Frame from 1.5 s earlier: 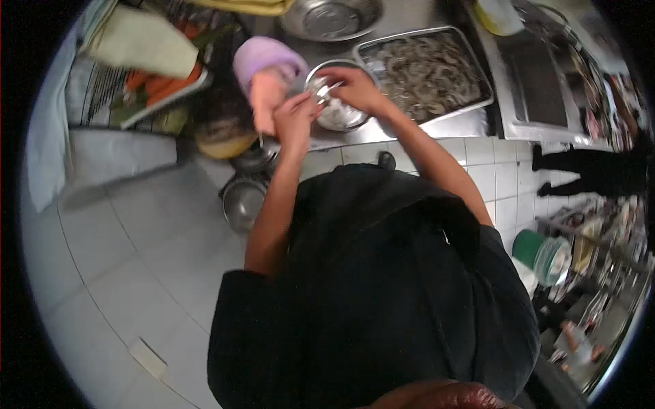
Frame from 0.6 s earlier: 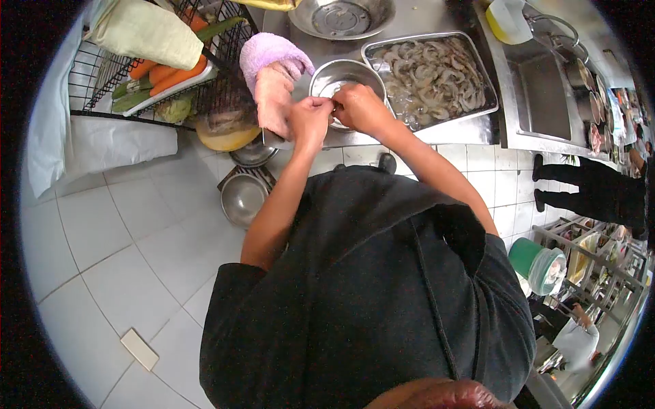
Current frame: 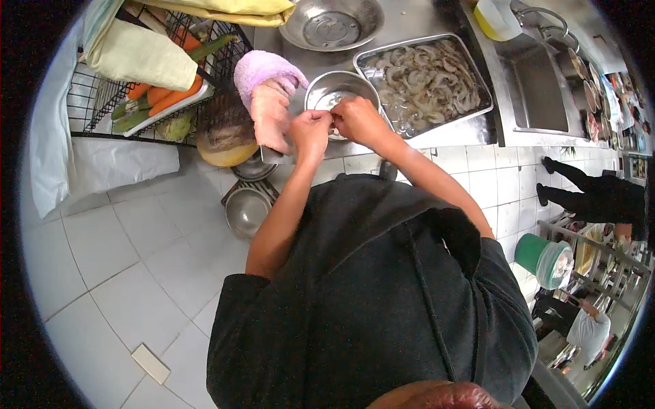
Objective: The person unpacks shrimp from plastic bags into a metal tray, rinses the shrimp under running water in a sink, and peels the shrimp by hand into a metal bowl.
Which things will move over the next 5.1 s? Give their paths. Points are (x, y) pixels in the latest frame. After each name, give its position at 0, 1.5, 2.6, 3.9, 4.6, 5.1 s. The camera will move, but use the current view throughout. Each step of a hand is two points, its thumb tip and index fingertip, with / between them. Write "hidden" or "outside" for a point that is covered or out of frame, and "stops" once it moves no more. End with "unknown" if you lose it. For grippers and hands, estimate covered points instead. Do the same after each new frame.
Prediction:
raw grey shrimp: (332, 118) (336, 115) (349, 77) hidden hidden hidden
raw grey shrimp: hidden hidden hidden (422, 85) (405, 58) (333, 105)
left hand: (328, 115)/(328, 114) (334, 114)/(334, 113) (343, 74)/(342, 74) (423, 93)/(419, 85) (403, 64)/(399, 56) (329, 104)/(329, 101)
right hand: (336, 122)/(339, 119) (341, 118)/(341, 115) (415, 100)/(413, 98) (424, 88)/(421, 81) (407, 66)/(403, 56) (338, 103)/(329, 100)

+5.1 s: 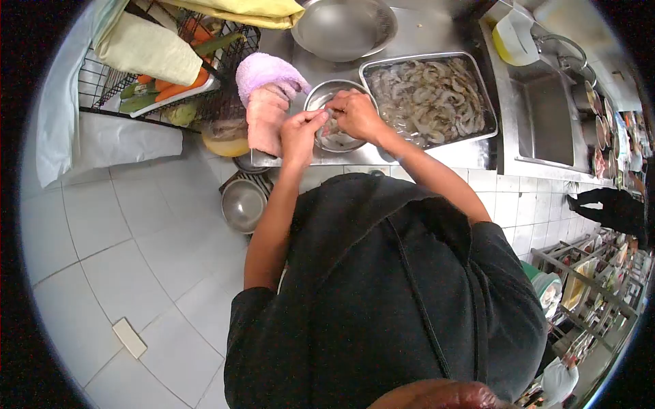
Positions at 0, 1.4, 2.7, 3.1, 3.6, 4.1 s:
left hand: (324, 114)/(325, 111) (323, 98)/(335, 101) (328, 106)/(326, 100) (328, 114)/(326, 110) (317, 117)/(315, 109) (317, 114)/(318, 108)
right hand: (334, 113)/(327, 109) (333, 111)/(335, 108) (337, 101)/(338, 95) (344, 96)/(344, 95) (357, 84)/(357, 83) (348, 99)/(341, 97)

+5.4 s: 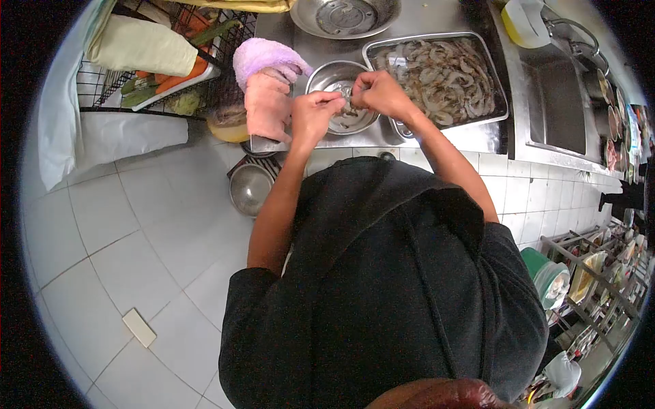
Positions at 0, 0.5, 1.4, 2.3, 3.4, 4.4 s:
raw grey shrimp: (347, 101) (332, 99) (342, 92) hidden hidden hidden
left hand: (338, 100)/(336, 94) (322, 87)/(326, 79) (331, 90)/(333, 81) outside (330, 94)/(328, 89) (330, 92)/(328, 88)
right hand: (357, 97)/(360, 96) (358, 91)/(352, 74) (359, 93)/(355, 85) (444, 113)/(442, 110) (344, 101)/(342, 97) (339, 93)/(338, 96)

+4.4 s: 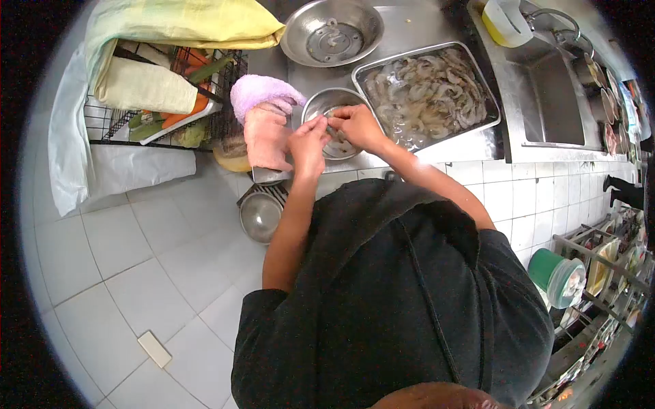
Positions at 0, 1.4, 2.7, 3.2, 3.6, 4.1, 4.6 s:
left hand: (322, 120)/(322, 116) (331, 119)/(328, 104) (319, 127)/(315, 119) (325, 127)/(319, 119) (326, 126)/(320, 116) (327, 130)/(324, 123) (327, 126)/(328, 121)
right hand: (331, 121)/(331, 124) (338, 126)/(334, 115) (333, 133)/(327, 127) (331, 133)/(331, 127) (330, 129)/(326, 123) (339, 100)/(337, 97) (340, 122)/(339, 119)

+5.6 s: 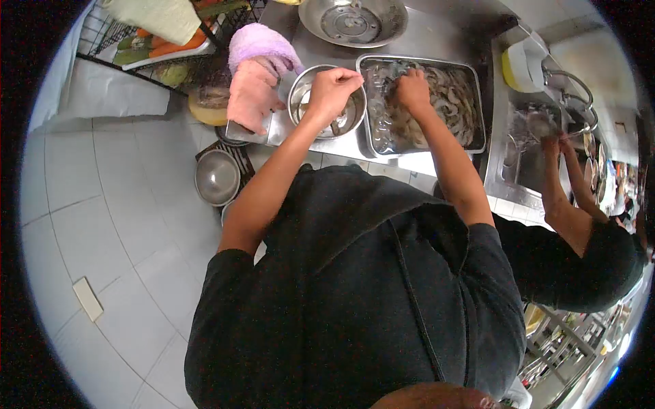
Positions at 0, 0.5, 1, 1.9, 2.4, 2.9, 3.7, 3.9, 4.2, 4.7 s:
raw grey shrimp: (400, 81) (365, 75) (324, 101) (331, 97) (325, 93) (331, 86) (325, 96) (326, 100) (327, 104) (332, 100)
left hand: (361, 80)/(359, 78) (361, 75)/(357, 67) (311, 99)/(312, 93) (320, 95)/(324, 92) (315, 86)/(319, 85) (316, 91)/(319, 83) (310, 95)/(309, 88) (312, 99)/(312, 93) (315, 108)/(317, 102) (315, 109)/(321, 102)
right hand: (401, 88)/(404, 84) (371, 84)/(369, 76) (323, 103)/(317, 99) (327, 97)/(327, 92) (319, 95)/(322, 91) (326, 86)/(329, 79) (321, 103)/(314, 92) (322, 105)/(316, 98) (322, 114)/(317, 106) (321, 111)/(311, 98)

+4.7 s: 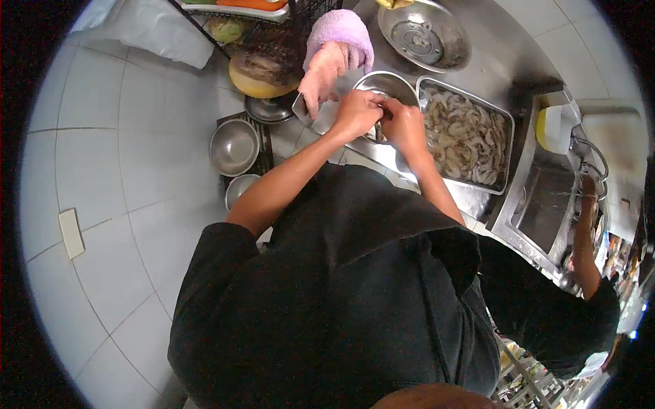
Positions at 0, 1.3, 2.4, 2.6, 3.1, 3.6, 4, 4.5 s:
raw grey shrimp: (382, 107) (386, 82) (426, 40) stops
raw grey shrimp: hidden hidden (472, 128) (470, 115) (396, 104) (387, 107) (383, 111) (378, 112)
left hand: (376, 112)/(383, 107) (419, 74)/(416, 68) (459, 121)/(460, 112) (465, 114)/(468, 104) (397, 103)/(395, 95) (386, 105)/(385, 101) (380, 103)/(384, 102) (375, 104)/(378, 103)
right hand: (385, 116)/(380, 101) (450, 148)/(452, 141) (472, 131)/(472, 126) (472, 124)/(469, 117) (401, 108)/(398, 99) (394, 115)/(389, 104) (396, 112)/(389, 103) (403, 101)/(399, 92)

